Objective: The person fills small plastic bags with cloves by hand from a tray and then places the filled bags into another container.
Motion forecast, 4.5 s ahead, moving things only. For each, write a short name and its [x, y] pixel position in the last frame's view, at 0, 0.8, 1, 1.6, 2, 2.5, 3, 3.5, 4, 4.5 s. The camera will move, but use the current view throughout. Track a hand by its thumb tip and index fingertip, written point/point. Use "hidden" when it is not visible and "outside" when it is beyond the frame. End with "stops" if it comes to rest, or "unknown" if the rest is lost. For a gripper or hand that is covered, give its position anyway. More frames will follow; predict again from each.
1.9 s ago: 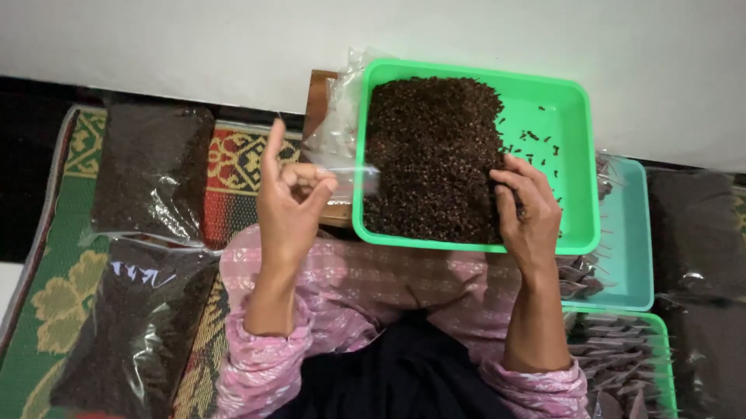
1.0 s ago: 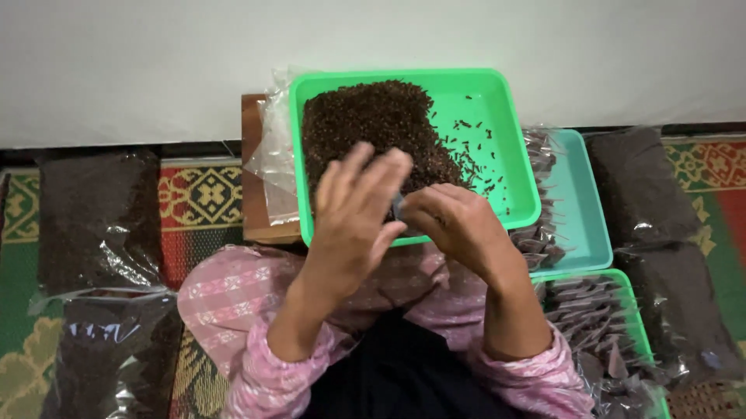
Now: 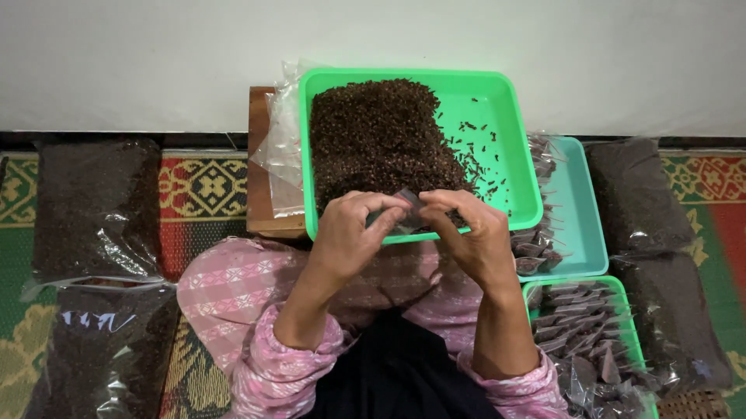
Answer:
small clear zip plastic bag: [404, 208] [404, 217] [405, 217] [418, 207] [424, 205] [426, 193] [413, 185] [400, 144] [436, 114] [440, 122]
left hand: [404, 212]/[406, 209] [409, 232]/[391, 227] [412, 234]/[395, 228] [410, 226]/[402, 212] [395, 198]/[398, 201] [443, 242]/[413, 153] [438, 205]/[413, 165] [433, 155]/[402, 129] [468, 136]/[439, 90] [460, 123]/[437, 106]
right hand: [420, 214]/[420, 198] [421, 229]/[415, 218] [417, 232]/[411, 207] [438, 219]/[440, 215] [436, 229]/[432, 223] [428, 216]/[438, 209] [432, 210]/[429, 174] [492, 209]/[506, 163] [463, 182]/[474, 133] [467, 151]/[464, 124]

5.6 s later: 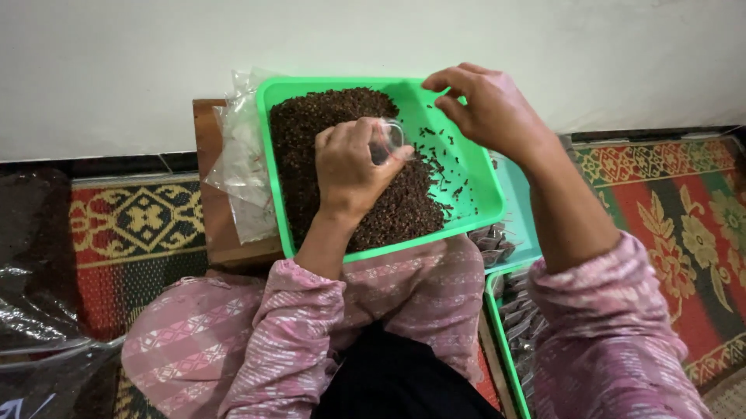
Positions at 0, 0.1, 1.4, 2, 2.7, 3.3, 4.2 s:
left hand: [409, 148]/[380, 131] [408, 150]/[380, 132] [406, 149]/[383, 145] [411, 147]/[384, 148] [409, 145]/[383, 141] [409, 147]/[383, 142] [403, 141]/[380, 148]
right hand: [441, 102]/[430, 87] [447, 102]/[435, 87] [424, 208]/[422, 168] [432, 150]/[424, 124] [432, 127]/[429, 114] [405, 164]/[406, 155] [407, 158]/[399, 128]

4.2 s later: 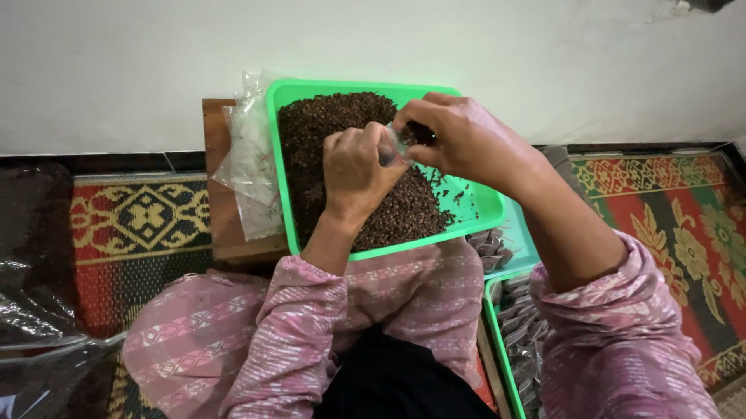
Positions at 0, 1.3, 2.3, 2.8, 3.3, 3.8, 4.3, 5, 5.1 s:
small clear zip plastic bag: [390, 145] [391, 150] [395, 145] [394, 149] [401, 154] [407, 155] [391, 173] stops
left hand: [405, 144]/[384, 149] [407, 155]/[391, 149] [403, 151]/[385, 147] [414, 155]/[389, 153] [417, 162]/[394, 154] [421, 173]/[393, 156] [408, 188]/[387, 173] [404, 177]/[388, 164] [407, 179]/[389, 168]
right hand: [410, 158]/[403, 129] [424, 211]/[416, 169] [409, 136]/[406, 124] [409, 171]/[405, 169] [420, 168]/[421, 163] [436, 158]/[433, 154] [431, 162]/[421, 137] [413, 187]/[411, 172] [426, 179]/[420, 167]

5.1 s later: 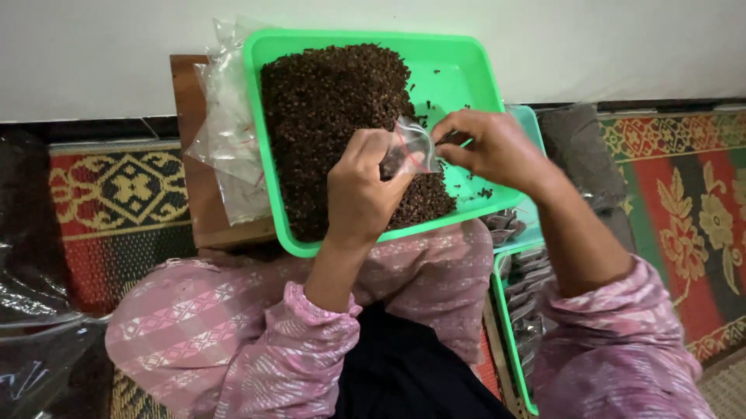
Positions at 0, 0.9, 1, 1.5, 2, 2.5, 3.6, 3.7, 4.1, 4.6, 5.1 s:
left hand: [423, 159]/[402, 146] [418, 165]/[399, 134] [416, 162]/[401, 140] [408, 151]/[401, 139] [410, 157]/[400, 131] [415, 160]/[398, 125] [440, 177]/[409, 112] [431, 170]/[407, 117] [417, 163]/[404, 123] [433, 177]/[411, 146] [425, 159]/[401, 147]
right hand: [443, 154]/[437, 140] [457, 110]/[439, 100] [469, 105]/[453, 89] [428, 161]/[423, 146] [452, 152]/[449, 136] [441, 131]/[427, 109] [440, 161]/[436, 157] [437, 167]/[434, 167] [463, 160]/[451, 105] [432, 200]/[429, 162] [427, 192]/[429, 171]

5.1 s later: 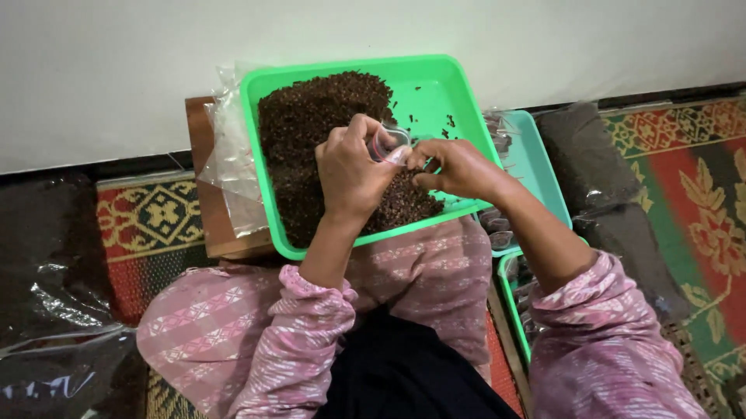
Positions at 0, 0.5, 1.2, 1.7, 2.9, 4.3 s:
small clear zip plastic bag: [387, 144] [386, 142] [369, 140] [373, 130] stops
left hand: [407, 155]/[383, 145] [393, 154]/[381, 141] [396, 154]/[368, 140] [395, 144]/[368, 129] [400, 152]/[373, 127] [399, 156]/[374, 126]
right hand: [417, 186]/[418, 168] [415, 152]/[406, 133] [389, 134]/[382, 118] [412, 144]/[408, 135] [407, 190]/[399, 149] [441, 173]/[431, 146]

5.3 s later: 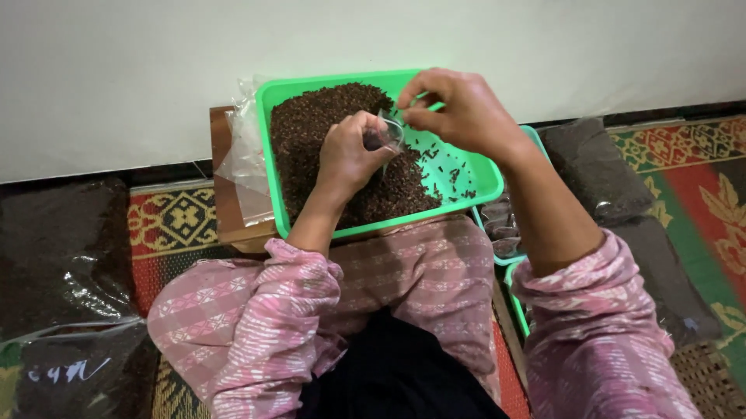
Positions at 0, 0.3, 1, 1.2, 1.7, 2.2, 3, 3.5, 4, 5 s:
small clear zip plastic bag: [384, 136] [381, 136] [378, 136] [379, 135] [381, 133] [381, 135] [378, 135] [383, 126] [385, 130] [402, 143]
left hand: [394, 154]/[383, 137] [395, 152]/[384, 135] [392, 152]/[381, 129] [393, 152]/[382, 133] [396, 152]/[383, 139] [395, 151]/[381, 128] [395, 154]/[380, 133] [395, 154]/[396, 132] [399, 157]/[392, 132] [400, 136]/[404, 127]
right hand: [411, 120]/[405, 108] [412, 94]/[403, 86] [398, 163]/[397, 151] [413, 167]/[411, 154] [398, 120]/[387, 97] [413, 182]/[414, 171] [398, 137]/[404, 143] [414, 117]/[417, 115] [418, 122]/[419, 122] [423, 134]/[425, 129]

